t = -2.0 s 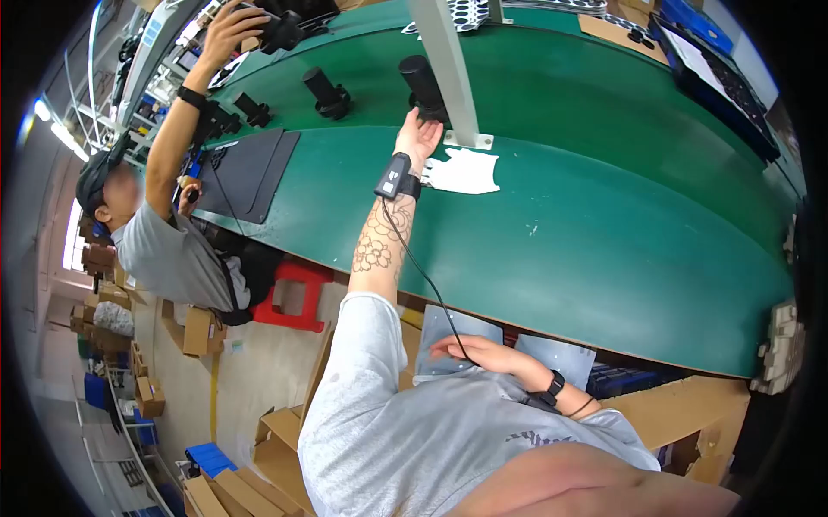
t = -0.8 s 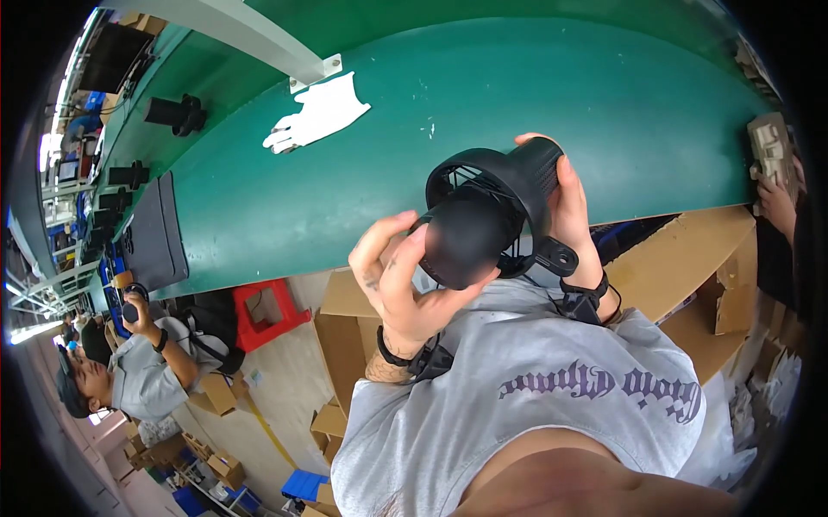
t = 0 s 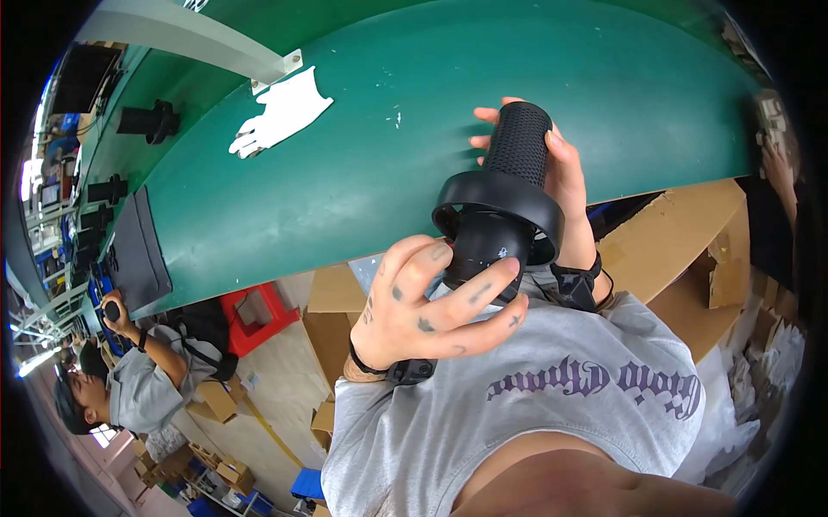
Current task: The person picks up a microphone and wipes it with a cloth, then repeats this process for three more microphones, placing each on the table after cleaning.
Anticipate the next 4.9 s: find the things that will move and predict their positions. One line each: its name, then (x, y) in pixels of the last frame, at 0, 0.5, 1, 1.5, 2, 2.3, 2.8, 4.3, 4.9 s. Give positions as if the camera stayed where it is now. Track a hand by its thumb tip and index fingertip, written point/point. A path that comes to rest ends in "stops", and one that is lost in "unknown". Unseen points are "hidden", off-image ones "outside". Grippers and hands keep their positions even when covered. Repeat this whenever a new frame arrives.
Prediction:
black microphone with shock mount: (502, 196) (501, 204) (507, 201) (675, 87) stops
black microphone with shock mount: (149, 121) (149, 121) (149, 121) (149, 121) (149, 121) (149, 121) (149, 121) (217, 136) (358, 136)
left hand: (496, 284)/(520, 301) (506, 301)/(518, 297) (511, 302)/(511, 298) (366, 232)/(389, 216) (399, 210)/(411, 189) (433, 211)/(436, 174) (278, 184)/(285, 158) (214, 201)/(217, 185) (318, 204)/(337, 191)
right hand: (552, 128)/(502, 99) (523, 120)/(468, 119) (521, 122)/(439, 114) (668, 60)/(705, 71) (599, 146)/(620, 124) (497, 179)/(498, 146) (490, 158)/(492, 119) (466, 160)/(453, 126) (501, 177)/(474, 115)

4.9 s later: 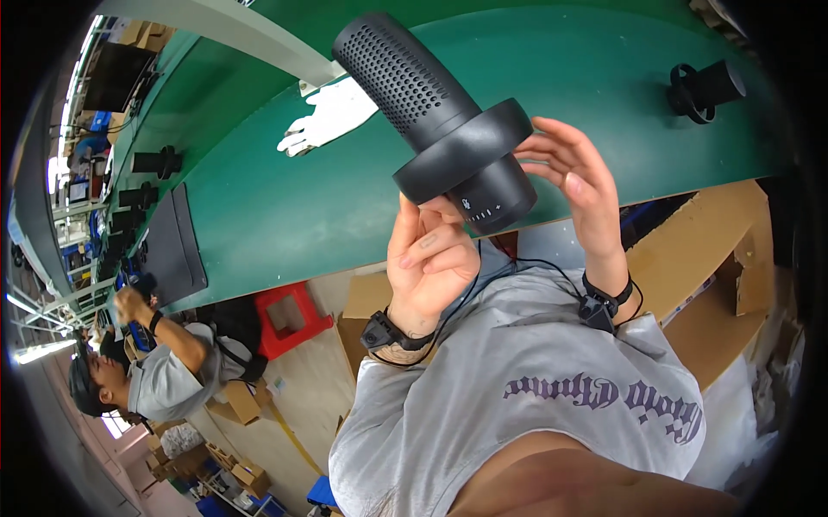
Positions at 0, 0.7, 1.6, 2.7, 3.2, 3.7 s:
black microphone with shock mount: (440, 127) (473, 146) (395, 188) (301, 243) (308, 236) (308, 230)
white cloth glove: (330, 114) (330, 114) (330, 114) (411, 168) (427, 133) (436, 126)
left hand: (396, 189)/(422, 175) (422, 202)/(448, 187) (418, 242)/(441, 194) (317, 272)/(327, 237) (321, 266)/(329, 231) (320, 260)/(333, 227)
right hand: (564, 169)/(536, 116) (528, 245)/(536, 121) (480, 248)/(444, 185) (387, 156)/(391, 153) (425, 110)/(427, 89) (432, 96)/(440, 87)

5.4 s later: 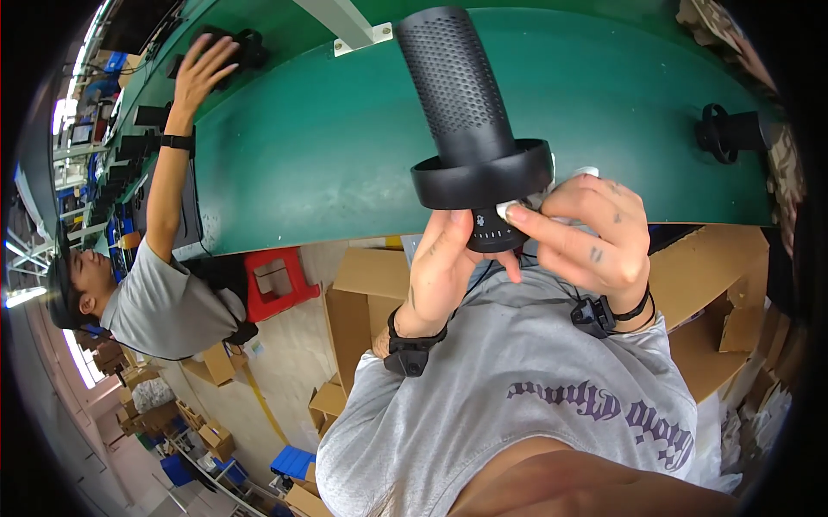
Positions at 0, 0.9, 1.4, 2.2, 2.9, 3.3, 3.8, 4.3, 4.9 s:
black microphone with shock mount: (468, 136) (484, 35) (494, 26) (485, 33) (483, 33) (493, 32) (491, 28) (480, 32) (479, 33)
white cloth glove: (533, 200) (522, 131) (574, 123) (574, 143) (574, 157) (544, 152) (545, 150) (566, 127) (582, 109)
left hand: (452, 208)/(498, 174) (462, 77)/(513, 69) (464, 61)/(531, 56) (488, 83)/(511, 64) (503, 86)/(487, 68) (515, 90)/(500, 72) (514, 90)/(493, 60) (498, 88)/(485, 67) (399, 82)/(533, 60)
right hand: (551, 239)/(522, 209) (561, 98)/(531, 61) (595, 78)/(575, 46) (569, 90)/(556, 56) (599, 98)/(583, 67) (573, 105)/(552, 67) (577, 92)/(556, 44) (600, 46)/(582, 11) (599, 57)/(591, 27)

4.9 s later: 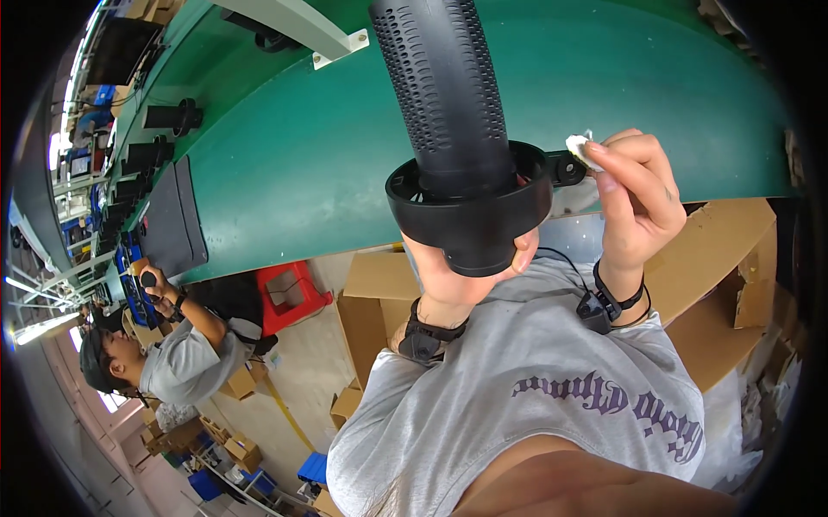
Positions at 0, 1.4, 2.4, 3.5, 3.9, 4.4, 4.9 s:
black microphone with shock mount: (455, 145) (449, 218) (542, 154) (600, 163) (600, 175) (611, 183) (606, 199)
white cloth glove: (581, 155) (452, 114) stops
left hand: (373, 216)/(516, 176) (442, 287)/(386, 259) (539, 231)/(561, 227) (559, 264)/(547, 210) (572, 280)/(559, 237) (601, 286)/(569, 205) (604, 288)/(623, 259)
right hand: (596, 167)/(592, 143) (591, 190)/(503, 133) (576, 77)/(524, 62) (655, 156)/(590, 27) (639, 174)/(589, 46) (668, 138)/(618, 81) (652, 139)/(594, 106)

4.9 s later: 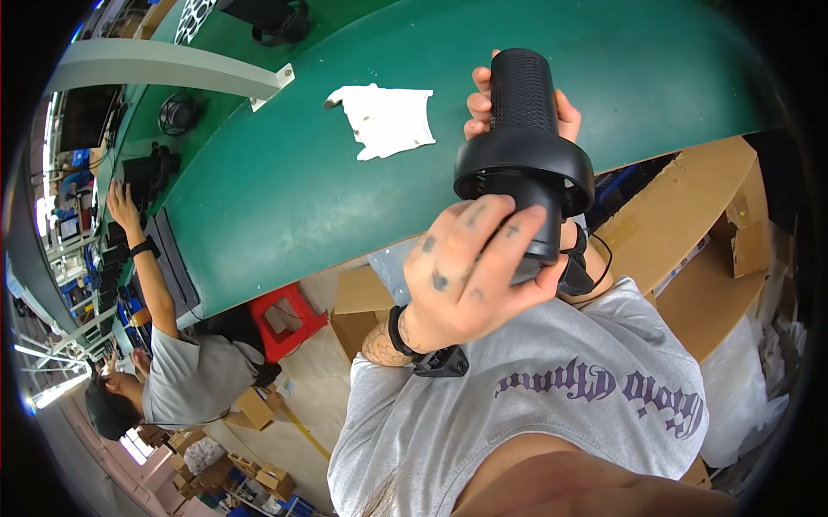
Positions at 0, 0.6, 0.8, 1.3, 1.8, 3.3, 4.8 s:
black microphone with shock mount: (524, 158) (513, 154) (509, 155) (612, 49) (659, 17) (659, 17) hidden
black microphone with shock mount: (269, 18) (269, 18) (269, 18) (269, 18) (269, 18) (422, 130) (496, 146)
left hand: (541, 250)/(535, 211) (524, 257)/(534, 252) (524, 266)/(535, 257) (371, 212)/(372, 180) (298, 225)/(277, 216) (474, 230)/(369, 193) (541, 283)/(545, 294)
right hand: (565, 84)/(490, 70) (542, 79)/(475, 66) (527, 84)/(448, 75) (607, 34)/(654, 14) unknown

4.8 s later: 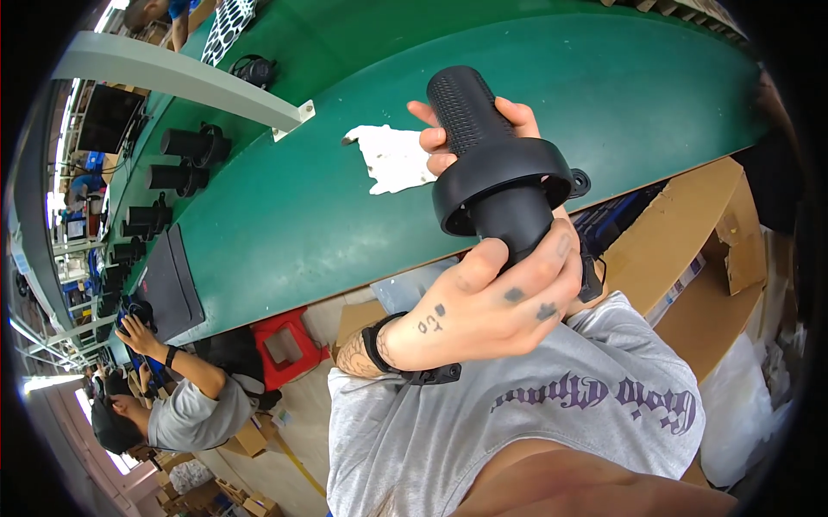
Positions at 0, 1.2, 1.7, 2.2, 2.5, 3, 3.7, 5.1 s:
black microphone with shock mount: (495, 165) (624, 97) (624, 97) (624, 97) hidden hidden hidden hidden
black microphone with shock mount: (197, 143) (203, 89) (185, 173) (426, 245) (447, 223) (453, 214) (476, 224) (498, 204)
left hand: (536, 274)/(540, 282) (239, 93)/(230, 91) (184, 209)/(175, 188) (404, 267)/(395, 233) (431, 282)/(378, 239) (472, 277)/(429, 240) (494, 296)/(514, 300) (510, 322)/(525, 299)
right hand: (489, 100)/(423, 111) (706, 167)/(723, 154) (676, 158)/(689, 137) (442, 154)/(415, 158) (463, 146)/(432, 155) (501, 129)/(463, 124) (511, 124)/(463, 122) (537, 132)/(460, 106)

